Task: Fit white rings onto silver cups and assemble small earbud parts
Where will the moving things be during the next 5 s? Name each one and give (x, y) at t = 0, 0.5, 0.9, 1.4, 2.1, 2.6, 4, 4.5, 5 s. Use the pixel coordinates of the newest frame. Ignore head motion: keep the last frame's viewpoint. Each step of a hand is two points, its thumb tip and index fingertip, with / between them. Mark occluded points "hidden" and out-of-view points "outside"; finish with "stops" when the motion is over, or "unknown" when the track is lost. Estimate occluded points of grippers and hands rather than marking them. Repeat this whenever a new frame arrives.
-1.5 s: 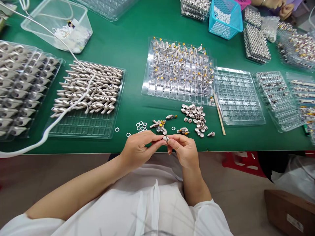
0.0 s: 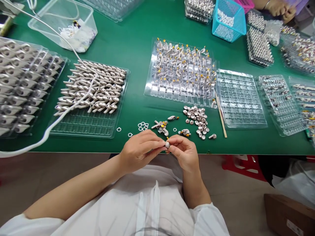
left hand: (164, 148)/(167, 147) (161, 148)/(167, 148) (160, 150)/(168, 148) (159, 149)/(166, 148) (162, 147)/(166, 144) (163, 146)/(165, 142) (163, 143)/(164, 141) stops

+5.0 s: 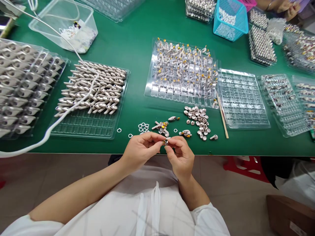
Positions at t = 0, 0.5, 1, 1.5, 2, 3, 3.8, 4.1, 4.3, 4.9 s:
left hand: (165, 143)/(165, 141) (161, 145)/(162, 143) (165, 142)/(165, 139) (165, 141)/(166, 139) (164, 142)/(164, 140) (161, 142)/(165, 139) (164, 146)/(164, 144) (165, 149)/(165, 147) (165, 148)/(166, 148) (163, 146)/(165, 142)

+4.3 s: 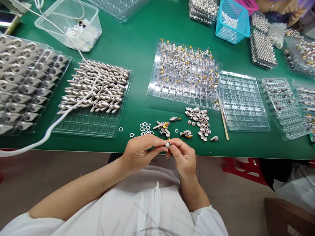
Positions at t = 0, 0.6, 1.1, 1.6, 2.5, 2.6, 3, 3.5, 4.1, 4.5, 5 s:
left hand: (166, 148)/(168, 148) (164, 146)/(166, 142) (166, 149)/(167, 142) (166, 151)/(168, 142) (165, 153)/(162, 145) (165, 152)/(162, 144) (164, 153)/(162, 143) (164, 152)/(164, 147) (161, 151)/(164, 147) (161, 151)/(163, 141) (161, 151)/(165, 147)
right hand: (172, 147)/(167, 143) (172, 145)/(168, 139) (169, 147)/(168, 139) (169, 145)/(168, 140) (168, 150)/(168, 144) (168, 150)/(168, 144) (169, 152)/(166, 143) stops

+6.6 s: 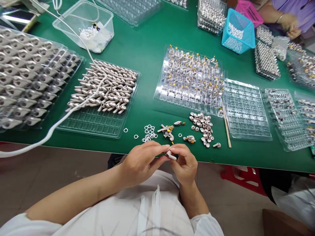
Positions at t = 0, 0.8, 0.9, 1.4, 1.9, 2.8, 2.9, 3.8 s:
silver earbud shell with stem: (171, 155) (168, 154) (170, 155) (182, 155) (201, 146) hidden hidden hidden
silver earbud part with yellow tab: (190, 138) (190, 138) (190, 138) (190, 138) (190, 138) (185, 137) (181, 136) (184, 146)
silver earbud part with yellow tab: (188, 140) (188, 140) (188, 140) (188, 140) (188, 140) (186, 138) (183, 138) (189, 148)
left hand: (165, 156)/(171, 149) (168, 157)/(171, 148) (167, 157)/(169, 147) (169, 157)/(171, 147) (170, 153)/(171, 144) (171, 145)/(176, 136) (173, 144)/(178, 134) (180, 147)/(187, 143)
right hand: (170, 157)/(172, 152) (170, 159)/(169, 152) (170, 160)/(168, 153) (181, 157)/(180, 150) (199, 149)/(202, 140) (187, 141)/(188, 138) (184, 142)/(186, 138) (189, 150)/(192, 149)

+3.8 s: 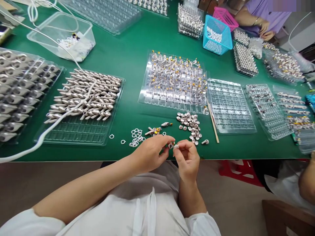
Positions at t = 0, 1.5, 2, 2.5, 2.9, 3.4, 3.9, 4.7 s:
silver earbud part with yellow tab: (170, 146) (168, 142) (170, 133) stops
silver earbud part with yellow tab: (176, 147) (180, 143) (183, 147) (167, 151) (160, 150) (161, 152) (156, 163) (151, 169)
left hand: (167, 147)/(174, 143) (165, 147)/(170, 137) (167, 146)/(174, 139) (157, 153)/(165, 151) (154, 151)/(158, 150) (156, 153)/(160, 154) (157, 163)/(156, 160) (151, 164)/(149, 168)
right hand: (176, 149)/(179, 147) (183, 145)/(185, 146) (183, 149)/(184, 149) (161, 162)/(169, 147) (160, 155)/(161, 153) (162, 155)/(162, 155) (159, 165)/(159, 164) (154, 170)/(155, 168)

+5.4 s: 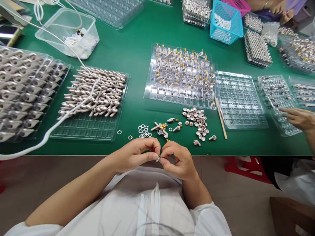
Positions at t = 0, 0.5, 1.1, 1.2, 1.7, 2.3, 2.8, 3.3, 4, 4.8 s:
silver earbud part with yellow tab: (158, 159) (157, 164) (156, 165) (156, 166) (155, 167) (157, 163) (156, 164) (157, 164) (156, 166) (166, 159)
left hand: (159, 154)/(156, 158) (160, 160)/(156, 162) (158, 161)/(155, 163) (158, 163)/(154, 164) (158, 164)/(153, 165) (157, 160)/(155, 163) (158, 160)/(155, 164) (158, 160)/(155, 163) (155, 160)/(153, 167) (145, 135)/(139, 137)
right hand: (162, 159)/(163, 161) (159, 164)/(162, 163) (158, 165)/(161, 164) (158, 166)/(160, 164) (157, 167)/(159, 166) (159, 164)/(160, 165) (160, 164)/(160, 167) (159, 164)/(161, 167) (160, 165)/(160, 169) (171, 161)/(171, 162)

